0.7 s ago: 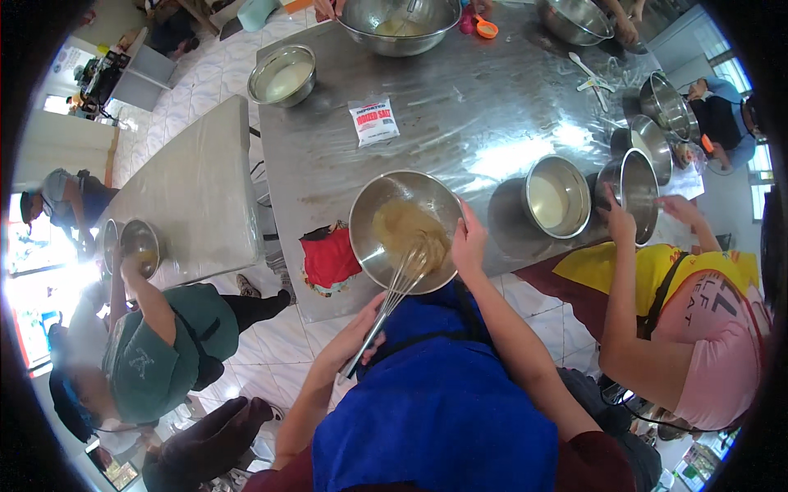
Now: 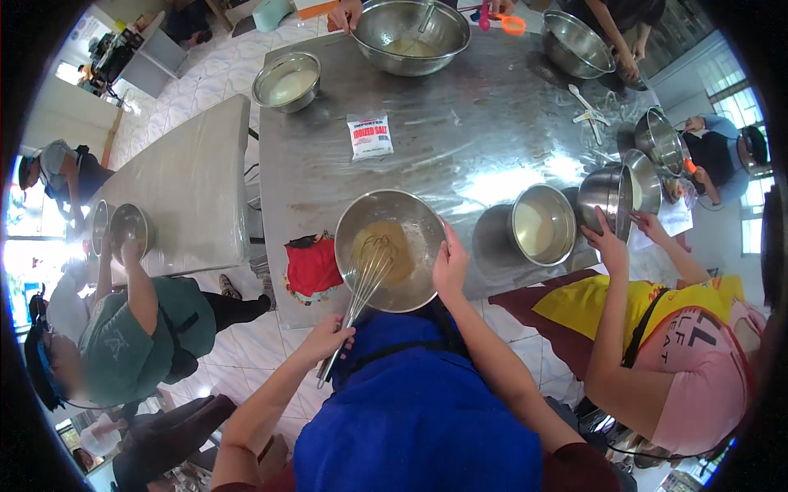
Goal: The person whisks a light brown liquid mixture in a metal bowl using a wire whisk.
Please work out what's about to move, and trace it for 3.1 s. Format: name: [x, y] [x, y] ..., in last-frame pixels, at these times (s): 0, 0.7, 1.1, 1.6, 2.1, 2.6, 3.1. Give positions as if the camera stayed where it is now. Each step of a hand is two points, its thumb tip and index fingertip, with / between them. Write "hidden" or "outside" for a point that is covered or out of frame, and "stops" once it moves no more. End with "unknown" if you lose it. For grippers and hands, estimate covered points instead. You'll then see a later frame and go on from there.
wire whisk: [358, 303] [352, 309] [359, 294] [368, 313] [373, 315] [377, 317] [360, 299]
left hand: [355, 328]/[349, 323] [340, 346]/[350, 342] [347, 328]/[343, 298] [356, 328]/[357, 300] [365, 331]/[366, 303] [363, 331]/[364, 304] [356, 320]/[353, 293]

